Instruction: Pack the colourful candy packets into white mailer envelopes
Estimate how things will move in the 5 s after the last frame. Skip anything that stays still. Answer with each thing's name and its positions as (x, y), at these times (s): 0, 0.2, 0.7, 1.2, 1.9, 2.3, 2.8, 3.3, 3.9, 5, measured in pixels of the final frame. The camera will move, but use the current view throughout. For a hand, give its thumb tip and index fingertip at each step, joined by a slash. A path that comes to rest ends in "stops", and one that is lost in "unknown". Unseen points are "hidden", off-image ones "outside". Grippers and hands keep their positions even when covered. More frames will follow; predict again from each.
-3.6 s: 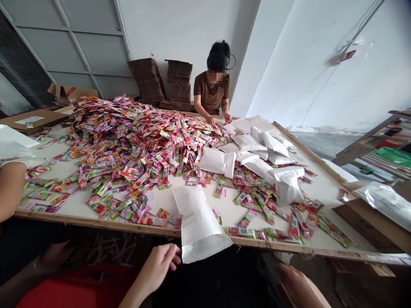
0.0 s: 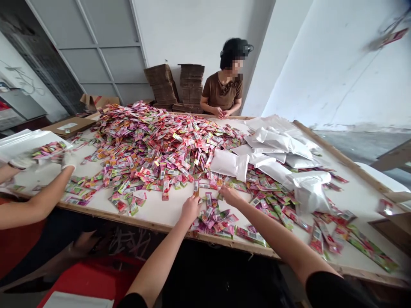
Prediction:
handful of purple and green candy packets: hidden hidden hidden hidden (220, 217) (220, 226) (261, 176) hidden hidden hidden
red and green candy packet: hidden hidden hidden hidden (194, 217) (201, 210) (194, 190) hidden hidden hidden
left hand: (201, 205)/(202, 201) (188, 192)/(189, 191) (188, 188)/(186, 182) (192, 211)/(194, 208) (181, 193)/(179, 192) (201, 218)/(198, 210) (197, 197)/(194, 185) (217, 229)/(223, 225) (222, 185)/(219, 181) (203, 189)/(201, 187)
right hand: (227, 193)/(221, 194) (223, 191)/(220, 187) (214, 185)/(212, 181) (217, 203)/(213, 201) (222, 188)/(218, 180) (229, 230)/(223, 226) (254, 185)/(257, 180) (236, 201)/(235, 192) (240, 196)/(237, 189) (268, 189)/(264, 184)

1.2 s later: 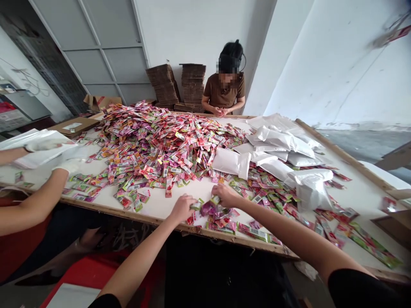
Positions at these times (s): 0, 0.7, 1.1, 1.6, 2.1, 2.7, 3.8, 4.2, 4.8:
handful of purple and green candy packets: hidden (222, 214) (222, 223) (262, 174) hidden hidden hidden hidden hidden
red and green candy packet: hidden (196, 214) (203, 207) (196, 187) hidden hidden hidden hidden hidden
left hand: (194, 208)/(197, 205) (183, 191)/(181, 189) (204, 215)/(200, 208) (199, 194)/(197, 183) (219, 226)/(225, 222) (224, 183)/(220, 180) (205, 187)/(203, 185) (213, 196)/(210, 190) (243, 200)/(248, 188)
right hand: (219, 201)/(215, 199) (224, 186)/(219, 178) (231, 226)/(225, 222) (255, 182)/(258, 178) (237, 198)/(236, 190) (242, 194)/(238, 187) (269, 186)/(265, 181) (277, 192)/(272, 184) (271, 216)/(265, 209)

